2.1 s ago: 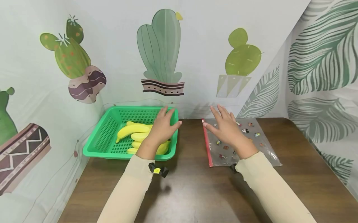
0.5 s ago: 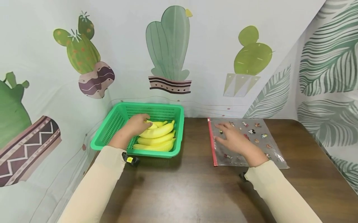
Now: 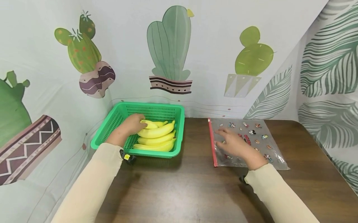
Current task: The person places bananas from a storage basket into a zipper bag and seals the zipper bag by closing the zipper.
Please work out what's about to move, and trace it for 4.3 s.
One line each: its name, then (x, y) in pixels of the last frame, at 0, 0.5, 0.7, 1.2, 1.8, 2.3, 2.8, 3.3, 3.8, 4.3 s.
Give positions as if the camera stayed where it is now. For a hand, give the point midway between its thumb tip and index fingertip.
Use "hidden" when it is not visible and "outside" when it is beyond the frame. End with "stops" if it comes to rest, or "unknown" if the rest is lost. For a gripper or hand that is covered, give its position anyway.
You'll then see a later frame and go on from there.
yellow banana: (145, 125) (145, 125) (141, 124) (141, 124) (138, 125) (139, 122) (140, 115) (142, 112) (149, 111) (162, 112)
left hand: (147, 120) (140, 122) (138, 122) (137, 126) (136, 127) (136, 124) (138, 118) (142, 117) (148, 117) (159, 118)
right hand: (217, 137) (216, 142) (216, 143) (216, 146) (216, 150) (216, 152) (217, 151) (218, 151) (219, 148) (221, 146)

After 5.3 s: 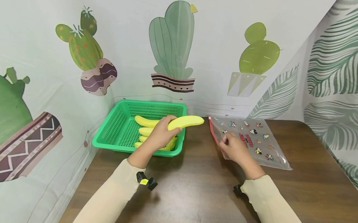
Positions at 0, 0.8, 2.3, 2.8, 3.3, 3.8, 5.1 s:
yellow banana: (181, 123) (194, 129) (209, 130) (211, 129) (214, 130) (218, 137) (230, 133)
left hand: (181, 124) (195, 129) (209, 130) (212, 129) (215, 129) (220, 138) (222, 146)
right hand: (225, 145) (227, 143) (228, 133) (229, 133) (227, 135) (225, 136) (222, 137)

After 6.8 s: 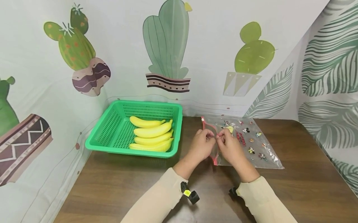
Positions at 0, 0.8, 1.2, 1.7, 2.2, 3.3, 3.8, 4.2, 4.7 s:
left hand: (215, 137) (206, 128) (197, 123) (186, 119) (175, 122) (162, 129) (161, 130) (160, 130) (159, 126)

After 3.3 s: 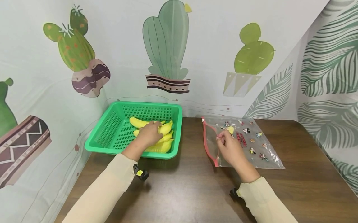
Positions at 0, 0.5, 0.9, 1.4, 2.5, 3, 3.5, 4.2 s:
yellow banana: (157, 131) (157, 131) (157, 131) (158, 128) (160, 122) (164, 123) (169, 125) (177, 132)
left hand: (162, 130) (161, 131) (160, 131) (159, 127) (163, 119) (168, 119) (174, 119) (183, 123)

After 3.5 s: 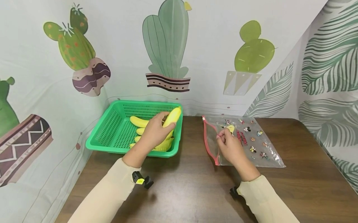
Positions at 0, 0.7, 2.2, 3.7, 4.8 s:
yellow banana: (169, 124) (177, 130) (198, 145) (206, 141) (216, 143)
left hand: (174, 118) (183, 122) (201, 134) (204, 131) (214, 139)

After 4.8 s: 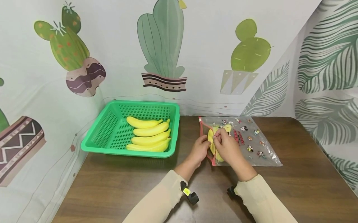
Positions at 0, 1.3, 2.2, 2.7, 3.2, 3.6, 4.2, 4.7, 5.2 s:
yellow banana: (214, 143) (222, 137) stops
left hand: (211, 138) (216, 138) (214, 138) (213, 136) (213, 133) (210, 126) (193, 121) (181, 124) (172, 128)

